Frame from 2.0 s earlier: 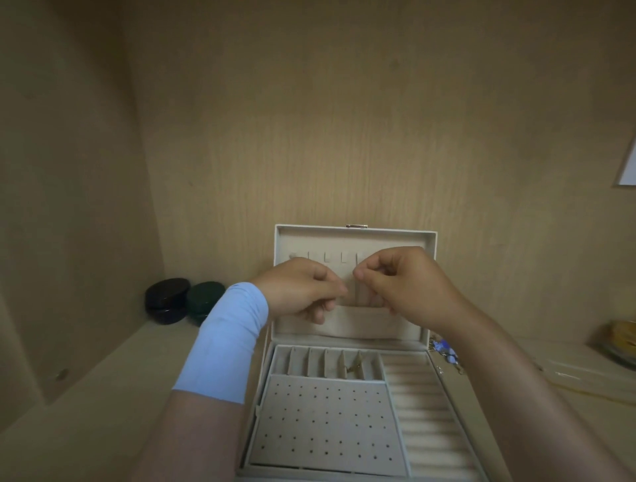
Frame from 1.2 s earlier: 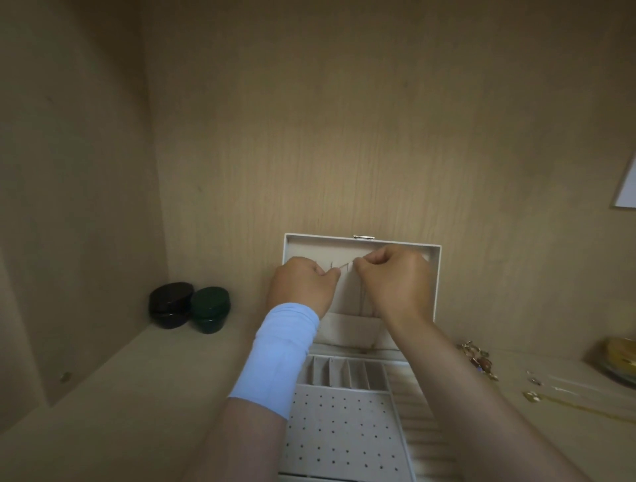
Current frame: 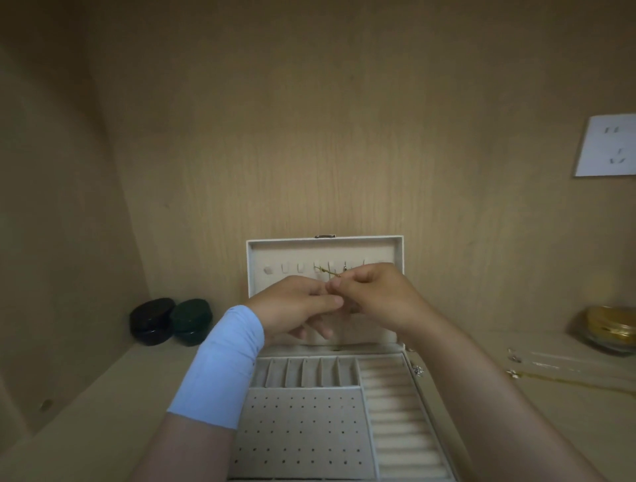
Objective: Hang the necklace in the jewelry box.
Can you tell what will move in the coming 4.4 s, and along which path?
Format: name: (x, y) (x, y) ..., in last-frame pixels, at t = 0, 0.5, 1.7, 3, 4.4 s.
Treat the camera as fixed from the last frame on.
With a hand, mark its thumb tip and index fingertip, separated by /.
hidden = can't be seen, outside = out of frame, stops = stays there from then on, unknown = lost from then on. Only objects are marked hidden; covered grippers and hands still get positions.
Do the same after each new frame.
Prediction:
gold chain necklace with pendant: (332, 275) (322, 292) (316, 291) stops
gold necklace with pink charms: (571, 382) (571, 382) (571, 382) outside (369, 355)
left hand: (342, 299)/(346, 304) (329, 299)/(331, 303) (320, 311)/(317, 304) (521, 375)/(506, 374) (279, 325)/(271, 332)
right hand: (332, 279)/(328, 293) (318, 317)/(324, 329) (327, 314)/(314, 314) (545, 373)/(536, 375) (395, 348)/(381, 356)

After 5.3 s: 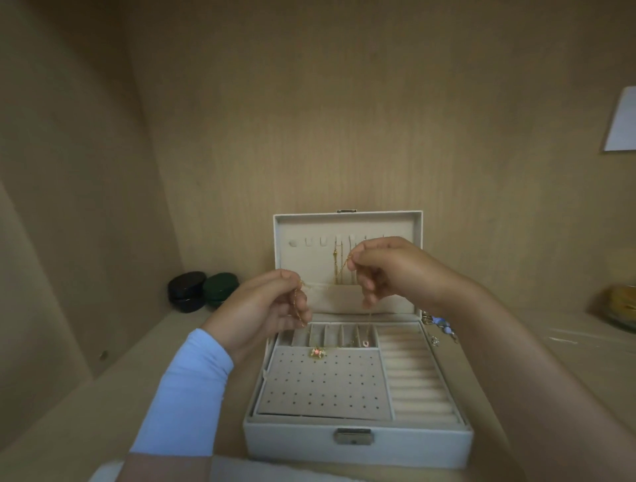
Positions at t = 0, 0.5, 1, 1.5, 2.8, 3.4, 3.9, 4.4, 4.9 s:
gold necklace with pink charms: (323, 333) (324, 297) (300, 305) (306, 301) (309, 293) (333, 289) (333, 300) (351, 289) (333, 263)
left hand: (298, 281)/(300, 290) (306, 209)/(307, 215) (326, 216)/(328, 226) (298, 238)/(302, 252) (325, 255)/(329, 267) (323, 248)/(327, 252) (331, 252)/(334, 258) (354, 299)/(357, 308) (341, 272)/(338, 279)
right hand: (356, 259)/(353, 274) (368, 243)/(375, 265) (344, 237)/(330, 249) (342, 250)/(334, 262) (318, 270)/(310, 285) (325, 271)/(326, 277) (325, 270)/(320, 281) (339, 250)/(343, 260) (319, 292)/(327, 302)

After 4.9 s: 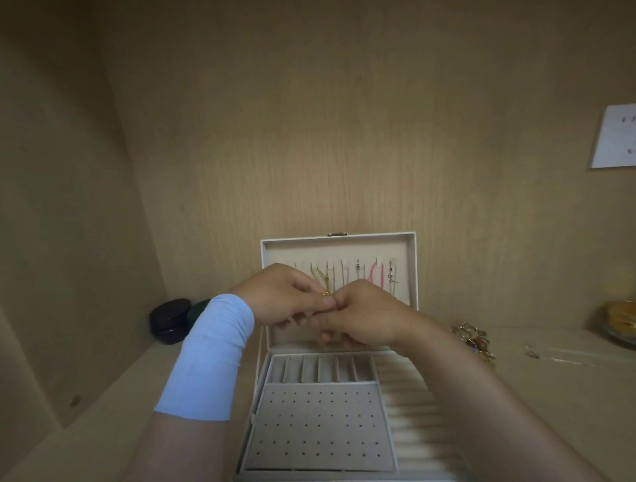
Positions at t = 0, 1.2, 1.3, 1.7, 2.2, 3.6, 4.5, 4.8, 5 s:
gold necklace with pink charms: (325, 290) (314, 290) (315, 282) stops
silver necklace with dark pendant: (549, 353) (549, 353) (549, 353) hidden hidden (523, 346) (378, 329) (386, 366) (357, 337)
left hand: (334, 300)/(331, 308) (313, 324)/(304, 320) (317, 320)/(310, 316) (395, 308)/(394, 299) (558, 357)/(560, 355) (499, 318)/(501, 323) (291, 351)/(296, 357) (305, 350)/(316, 353) (335, 312)/(357, 305)
right hand: (311, 322)/(320, 332) (323, 308)/(314, 304) (326, 309)/(313, 307) (416, 296)/(413, 290) (599, 361)/(578, 349) (518, 339)/(517, 347) (372, 296)/(393, 316) (349, 309)/(355, 330) (332, 311)/(341, 333)

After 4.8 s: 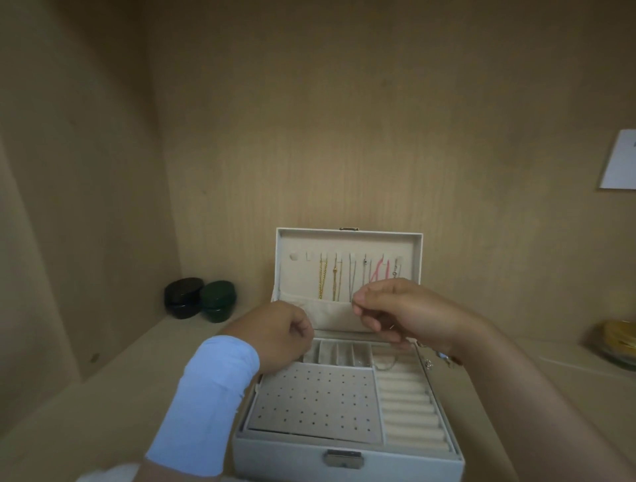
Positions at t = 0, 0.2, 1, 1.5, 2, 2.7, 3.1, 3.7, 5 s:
silver necklace with dark pendant: (383, 353) (358, 323) (323, 313) (315, 292) (300, 276) (303, 279) (309, 287) (306, 292) (302, 281)
left hand: (309, 332)/(319, 336) (340, 299)/(361, 294) (293, 286)/(304, 291) (316, 285)/(320, 288) (294, 253)/(289, 271) (294, 282)/(298, 292) (307, 300)/(316, 301) (315, 288)/(319, 294) (292, 300)/(295, 295)
right hand: (354, 298)/(357, 317) (338, 297)/(344, 318) (342, 308)/(341, 323) (316, 281)/(323, 300) (318, 240)/(318, 253) (314, 271)/(318, 293) (313, 280)/(312, 293) (313, 307)/(316, 320) (304, 284)/(298, 286)

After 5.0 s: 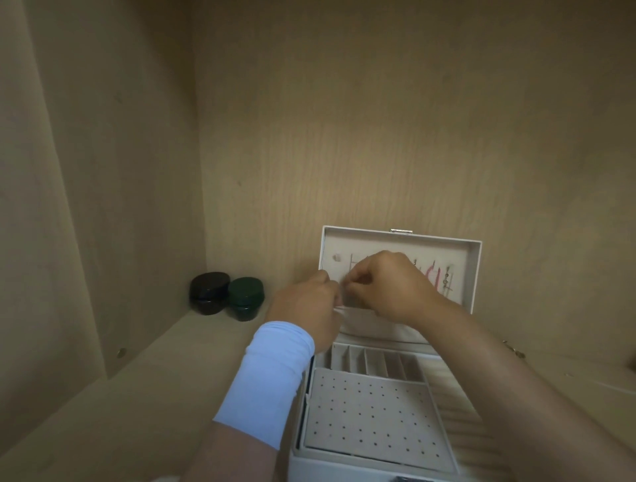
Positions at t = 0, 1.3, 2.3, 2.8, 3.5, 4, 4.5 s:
thin silver chain necklace: hidden hidden (610, 391) (618, 411) (404, 297) (377, 327) (350, 312)
left hand: (337, 304)/(339, 299) (625, 387)/(611, 368) (584, 367)/(586, 362) (542, 332)/(548, 349) (374, 266)/(387, 268) (322, 294)/(337, 297) (343, 288)/(364, 290)
right hand: (351, 287)/(343, 289) outside/(627, 376) (602, 395)/(596, 399) (579, 367)/(572, 387) (408, 287)/(403, 299) (415, 299)/(420, 318) (382, 325)/(370, 329)

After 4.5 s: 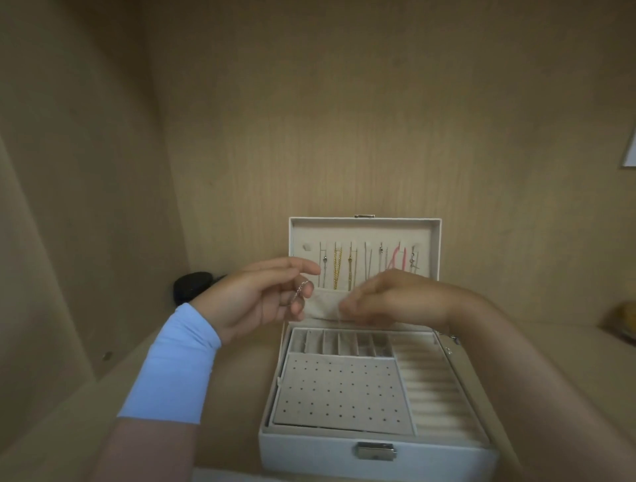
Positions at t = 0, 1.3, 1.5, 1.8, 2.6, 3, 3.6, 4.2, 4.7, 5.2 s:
thin silver chain necklace: (310, 296) (299, 256) (299, 267) (305, 270) (328, 285) (317, 272) (315, 270) (304, 265) (301, 265) (305, 260)
left hand: (302, 274)/(324, 275) (293, 262)/(290, 279) (293, 267)/(295, 279) (311, 275)/(323, 284) (341, 292)/(346, 301) (328, 275)/(332, 279) (304, 286)/(308, 291) (304, 288)/(311, 283) (306, 290)/(309, 280) (346, 294)/(348, 285)
right hand: (346, 307)/(337, 311) (319, 251)/(319, 259) (322, 278)/(318, 293) (306, 298)/(301, 309) (334, 258)/(330, 270) (320, 301)/(320, 307) (341, 238)/(342, 255) (312, 281)/(306, 283) (324, 277)/(312, 276) (358, 299)/(351, 303)

